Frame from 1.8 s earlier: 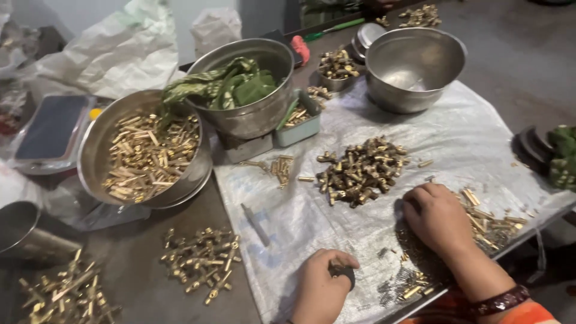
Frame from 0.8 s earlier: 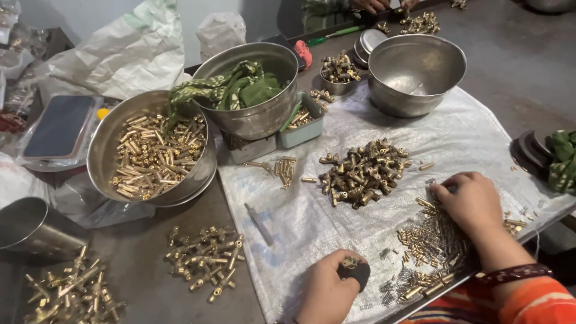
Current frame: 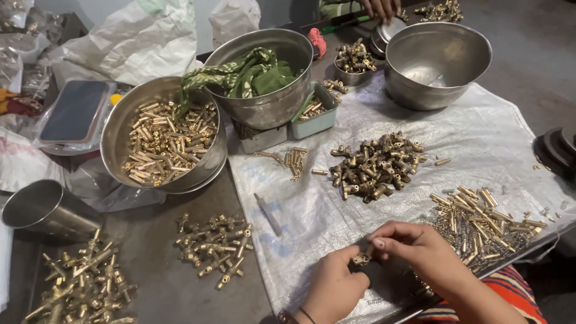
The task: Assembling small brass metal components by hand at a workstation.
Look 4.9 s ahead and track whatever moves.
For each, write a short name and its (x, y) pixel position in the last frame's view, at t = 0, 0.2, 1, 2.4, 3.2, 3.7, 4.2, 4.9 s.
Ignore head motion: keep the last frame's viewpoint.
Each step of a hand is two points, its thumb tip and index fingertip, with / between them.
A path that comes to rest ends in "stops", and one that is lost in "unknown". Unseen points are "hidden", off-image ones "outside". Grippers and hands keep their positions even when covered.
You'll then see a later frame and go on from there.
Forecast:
brass valve body: (361, 259) (367, 263) (357, 285) (350, 285) (351, 280) (350, 284) (352, 290) (357, 289)
left hand: (365, 276)/(372, 265) (376, 276)/(382, 259) (370, 262)/(377, 273) (344, 251)/(353, 256) (345, 245)/(353, 255) (347, 251)/(359, 257) (353, 257)/(367, 268) (367, 255)/(373, 276)
right hand: (380, 243)/(371, 242) (381, 245)/(376, 249) (392, 244)/(389, 231) (366, 268)/(365, 256) (365, 270)/(363, 253) (368, 269)/(367, 253) (372, 278)/(370, 264) (385, 202)/(384, 183)

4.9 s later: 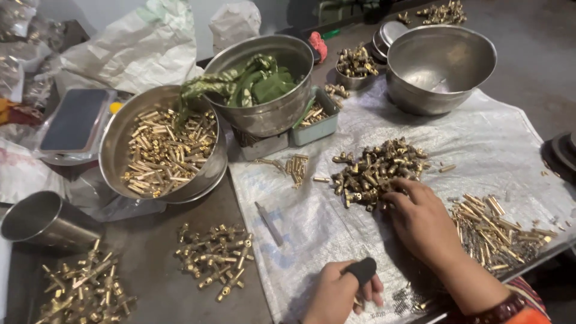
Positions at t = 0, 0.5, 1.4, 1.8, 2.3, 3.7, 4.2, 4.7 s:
brass valve body: (387, 203) (389, 206) (367, 255) (359, 250) (341, 250) (338, 247) (341, 248) (346, 259)
left hand: (369, 266)/(375, 288) (367, 265)/(366, 252) (359, 267)/(367, 244) (364, 265)/(368, 259) (353, 258)/(353, 247) (345, 262)/(353, 246) (348, 260)/(351, 249) (351, 266)/(355, 241)
right hand: (388, 211)/(387, 192) (391, 217)/(397, 201) (380, 269)/(374, 249) (400, 267)/(388, 242) (393, 247)/(396, 231) (360, 240)/(351, 232) (364, 224)/(359, 225) (365, 254)/(361, 243)

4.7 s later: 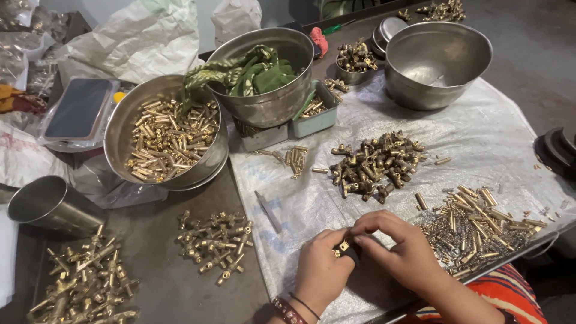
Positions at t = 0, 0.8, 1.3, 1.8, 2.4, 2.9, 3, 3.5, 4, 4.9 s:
brass valve body: (342, 248) (341, 244) (349, 253) (344, 254) (337, 254) (337, 254) (336, 256) (340, 258) (330, 252) hidden
brass valve body: hidden hidden hidden hidden hidden hidden hidden (381, 196) (376, 198) (349, 246)
left hand: (347, 254)/(351, 231) (350, 255)/(361, 242) (361, 261)/(367, 253) (353, 246)/(364, 250) (333, 231)/(350, 249) (331, 229)/(346, 245) (332, 229)/(344, 246) (333, 243)/(347, 249) (348, 253)/(340, 225) (362, 259)/(359, 239)
right hand: (361, 243)/(357, 232) (407, 209)/(412, 198) (372, 236)/(364, 222) (409, 225)/(401, 206) (399, 247)/(402, 235) (354, 252)/(349, 238) (352, 257)/(350, 240) (356, 249)/(358, 238) (381, 201)/(387, 189) (371, 245)/(369, 235)

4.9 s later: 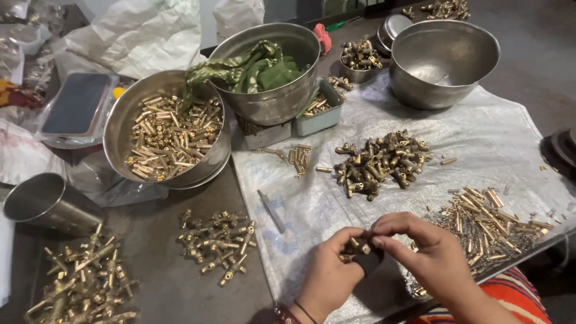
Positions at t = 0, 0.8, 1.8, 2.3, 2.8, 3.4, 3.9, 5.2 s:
brass valve body: hidden (344, 285) (328, 268) (319, 260) (339, 281) (342, 280) hidden (347, 288)
brass valve body: (360, 245) (341, 242) (359, 261) (317, 230) (346, 248) (350, 243) (355, 241) (364, 242)
left hand: (372, 258)/(369, 237) (351, 248)/(361, 238) (372, 275)/(379, 261) (308, 217)/(325, 217) (343, 232)/(357, 242) (343, 228)/(360, 242) (365, 255)/(356, 237) (349, 231)/(370, 246)
right hand: (382, 244)/(379, 234) (476, 194)/(485, 187) (379, 253)/(375, 241) (347, 263)/(339, 246) (437, 224)/(438, 214) (429, 210)/(435, 204) (392, 238)/(384, 232) (395, 241)/(395, 221)

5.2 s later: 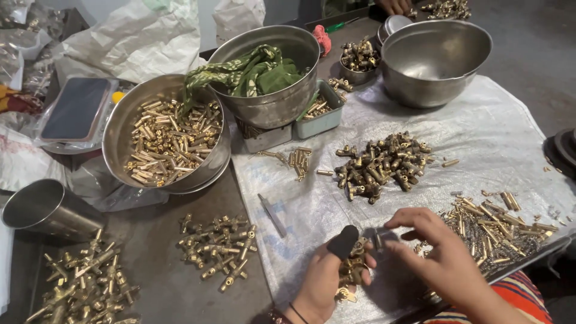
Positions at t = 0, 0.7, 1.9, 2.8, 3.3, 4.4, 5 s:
brass valve body: (346, 293) (344, 289) (350, 300) (355, 303) (354, 303) hidden hidden
brass valve body: (362, 246) (392, 227) hidden hidden hidden hidden hidden
brass valve body: hidden hidden hidden (419, 173) (418, 169) (352, 243) (366, 257)
left hand: (346, 235)/(368, 250) (345, 235)/(355, 232) (360, 260)/(369, 254) (366, 262)/(373, 255) (367, 264)/(373, 254) (361, 258)/(358, 253) (372, 272)/(372, 259)

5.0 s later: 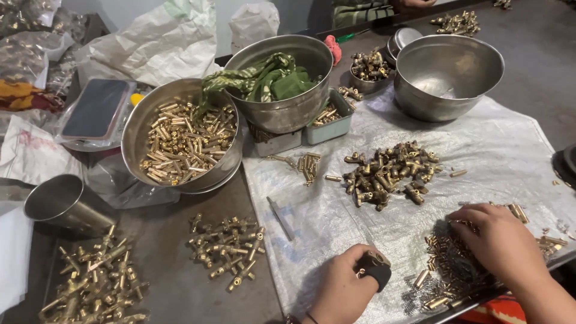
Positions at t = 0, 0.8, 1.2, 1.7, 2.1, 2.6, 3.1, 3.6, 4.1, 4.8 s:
brass valve body: (373, 259) (372, 258) (371, 259) (369, 265) (370, 267) (369, 262) (349, 232) (359, 246) (355, 241) (362, 250)
left hand: (379, 274)/(380, 261) (377, 275)/(384, 261) (379, 275)/(379, 263) (380, 275)/(387, 258) (382, 276)/(385, 266) (379, 273)/(384, 257) (363, 243)/(362, 233) (371, 250)/(368, 249) (364, 255)/(372, 240) (375, 256)/(375, 253)
right hand: (457, 227)/(455, 217) (397, 259)/(388, 248) (397, 262)/(392, 252) (388, 269)/(386, 256) (387, 270)/(387, 259) (391, 267)/(385, 258) (413, 267)/(410, 244) (414, 297)/(401, 280) (427, 283)/(417, 267) (472, 252)/(469, 242)

